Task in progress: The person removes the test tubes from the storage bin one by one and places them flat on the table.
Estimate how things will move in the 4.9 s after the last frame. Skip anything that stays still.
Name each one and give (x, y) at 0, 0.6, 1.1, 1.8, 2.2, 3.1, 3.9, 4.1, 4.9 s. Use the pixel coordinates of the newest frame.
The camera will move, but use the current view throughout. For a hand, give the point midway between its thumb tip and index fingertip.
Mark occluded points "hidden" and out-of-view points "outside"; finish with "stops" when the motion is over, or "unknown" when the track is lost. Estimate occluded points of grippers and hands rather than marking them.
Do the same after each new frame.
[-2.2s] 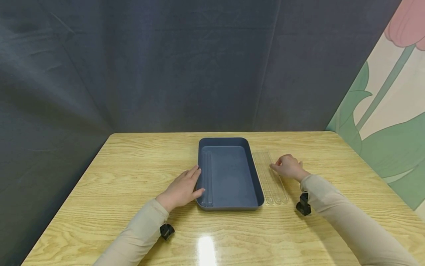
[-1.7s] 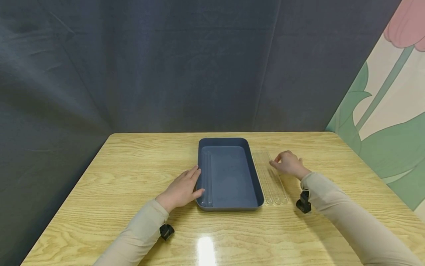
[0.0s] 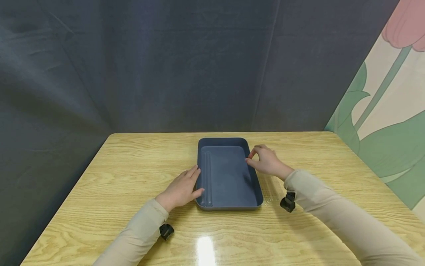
right hand: (254, 161) (244, 164) (236, 162) (226, 161) (221, 162) (215, 168) stops

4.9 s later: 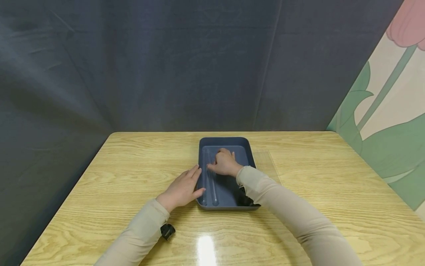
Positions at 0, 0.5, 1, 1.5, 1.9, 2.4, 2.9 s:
clear glass test tube: (212, 176) (213, 173) (213, 170) (214, 168) (215, 167) (218, 166) (222, 165)
right hand: (216, 169) (217, 167) (218, 164) (219, 162) (221, 161) (225, 160) (229, 159)

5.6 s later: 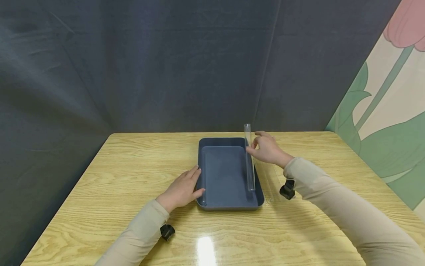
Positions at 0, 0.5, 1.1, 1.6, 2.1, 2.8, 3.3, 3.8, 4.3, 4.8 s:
clear glass test tube: (250, 157) (254, 157) (259, 157) (263, 158) (266, 160) (271, 161) (275, 162) (279, 165) (283, 167) (285, 168)
right hand: (257, 151) (261, 150) (265, 150) (269, 151) (272, 152) (276, 154) (280, 155) (283, 157) (286, 159) (288, 160)

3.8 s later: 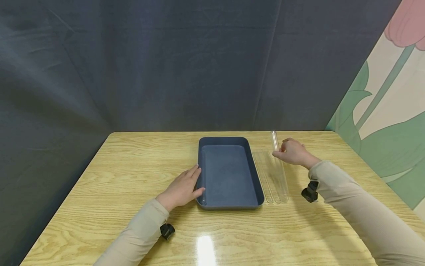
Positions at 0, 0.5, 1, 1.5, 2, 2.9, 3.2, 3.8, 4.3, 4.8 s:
clear glass test tube: (280, 164) (283, 166) (285, 167) (285, 168) (284, 172) (282, 175) stops
right hand: (284, 157) (286, 158) (288, 160) (288, 161) (287, 164) (284, 168) (284, 169) (284, 166) (279, 157) (269, 157)

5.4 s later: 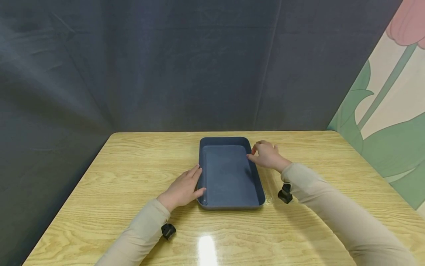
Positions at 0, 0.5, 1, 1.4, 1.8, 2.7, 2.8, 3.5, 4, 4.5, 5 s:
right hand: (255, 157) (242, 159) (231, 161) (225, 163) (220, 165) (212, 172) (212, 173) (212, 174) (213, 173) (214, 171) (214, 169)

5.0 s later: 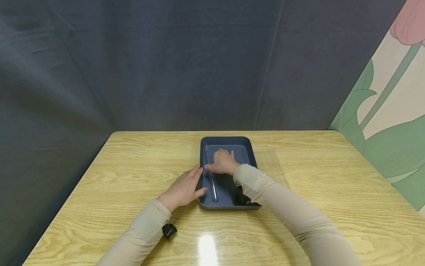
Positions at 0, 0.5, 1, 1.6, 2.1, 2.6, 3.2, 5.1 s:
clear glass test tube: (211, 173) (212, 171) (214, 169) (217, 167) (220, 166) (224, 165) (229, 164) (247, 162)
right hand: (215, 168) (217, 167) (218, 166) (221, 164) (225, 163) (229, 162) (234, 162) (253, 160)

